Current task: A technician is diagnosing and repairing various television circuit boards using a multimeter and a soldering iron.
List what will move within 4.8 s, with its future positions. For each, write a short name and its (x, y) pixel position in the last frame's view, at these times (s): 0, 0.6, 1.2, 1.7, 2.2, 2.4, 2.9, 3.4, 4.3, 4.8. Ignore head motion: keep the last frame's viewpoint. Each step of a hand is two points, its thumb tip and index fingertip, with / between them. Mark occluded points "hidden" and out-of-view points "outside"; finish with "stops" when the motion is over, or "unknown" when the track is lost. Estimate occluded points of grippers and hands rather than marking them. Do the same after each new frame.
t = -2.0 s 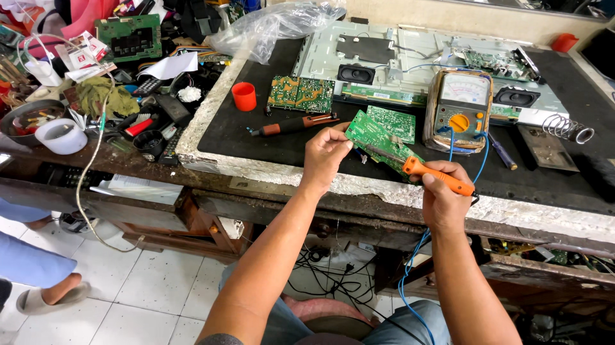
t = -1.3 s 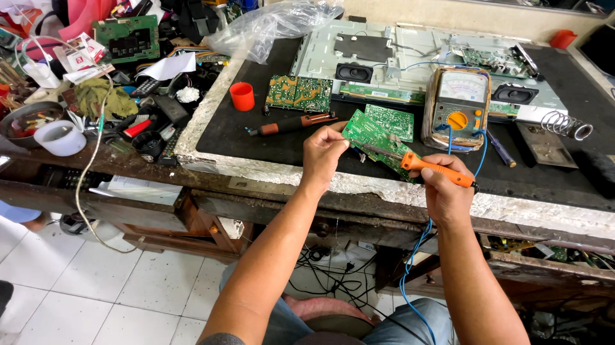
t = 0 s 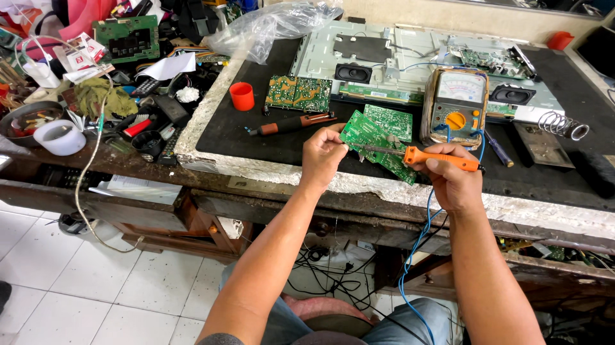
orange soldering iron: (423, 157) (422, 157) (421, 157) (420, 157) (421, 156) (422, 156) (420, 157) (432, 156) (408, 186) (409, 184)
right hand: (430, 163)/(431, 152) (429, 163)/(431, 151) (428, 163)/(429, 150) (427, 164)/(429, 152) (428, 163)/(430, 150) (429, 163)/(431, 150) (428, 163)/(430, 151) (436, 162)/(435, 150) (396, 187)/(408, 176) (398, 187)/(410, 174)

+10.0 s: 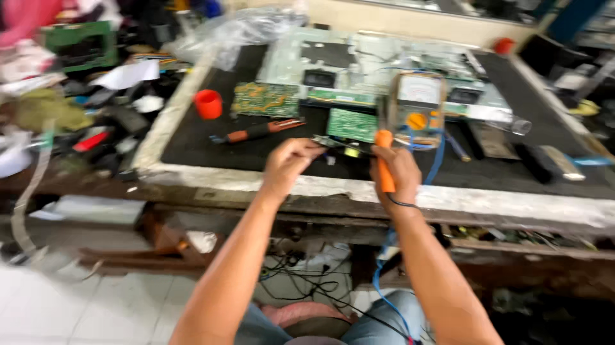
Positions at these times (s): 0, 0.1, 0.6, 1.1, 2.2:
orange soldering iron: (384, 151) (388, 149) outside outside (534, 134)
long green circuit board: (346, 147) (348, 146) outside (597, 149) hidden
left hand: (307, 160)/(310, 156) (311, 162)/(313, 157) (318, 158)/(317, 158) (316, 155)/(316, 152) (319, 139)/(324, 139)
right hand: (373, 162)/(371, 149) (380, 160)/(380, 149) outside outside (541, 135)/(533, 133)

